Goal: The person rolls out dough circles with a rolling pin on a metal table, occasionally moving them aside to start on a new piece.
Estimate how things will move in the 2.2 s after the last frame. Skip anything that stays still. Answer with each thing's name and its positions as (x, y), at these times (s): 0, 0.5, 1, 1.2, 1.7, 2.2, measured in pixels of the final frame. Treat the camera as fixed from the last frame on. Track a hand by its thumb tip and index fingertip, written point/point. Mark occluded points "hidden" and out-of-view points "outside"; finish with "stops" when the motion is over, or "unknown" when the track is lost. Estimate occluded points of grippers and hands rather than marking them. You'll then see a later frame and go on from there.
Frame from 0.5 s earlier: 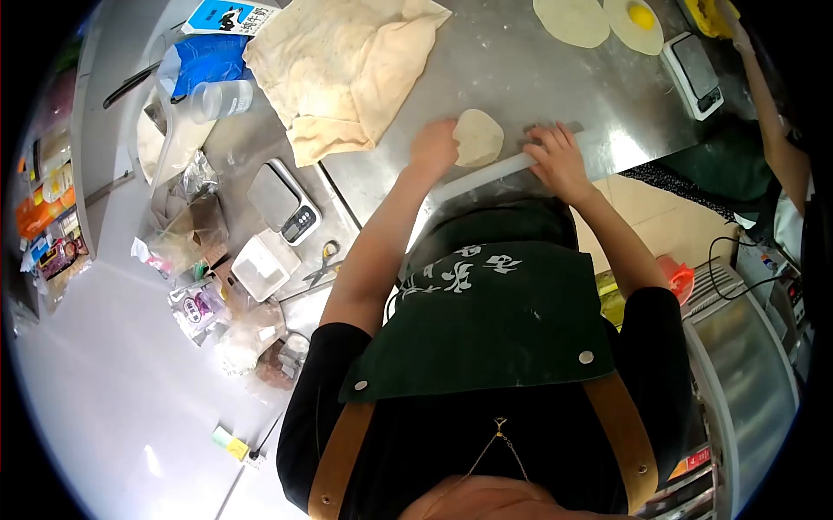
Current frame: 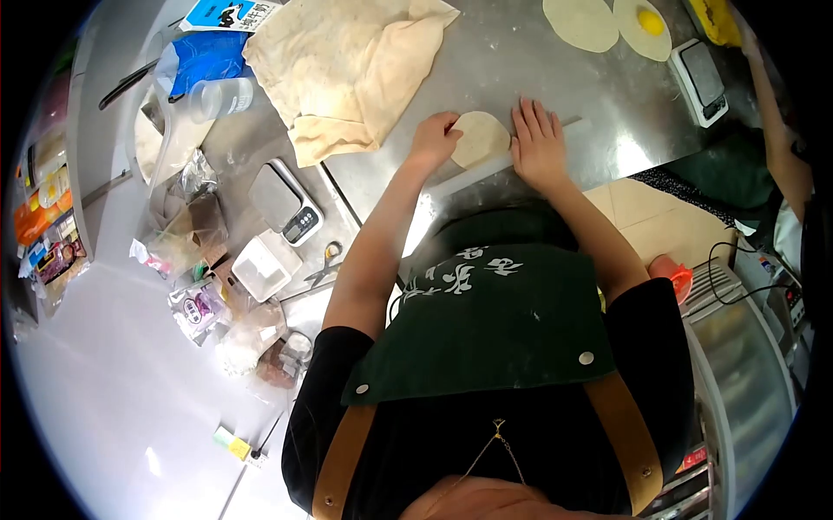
small flat dough circle: (478, 139) (480, 140) (483, 144) (482, 143) (481, 142) (490, 155)
translucent white rolling pin: (504, 161) (502, 149) (511, 167) (506, 157) (507, 165) (514, 182)
left hand: (459, 132)/(458, 124) (470, 130)/(467, 122) (463, 146)/(457, 139) (458, 146)/(455, 137) (470, 126)/(470, 119) (482, 146)/(479, 138)
right hand: (514, 132)/(517, 106) (501, 117)/(504, 85) (536, 169)/(532, 152) (516, 143)/(518, 123) (521, 143)/(525, 116) (536, 182)/(533, 161)

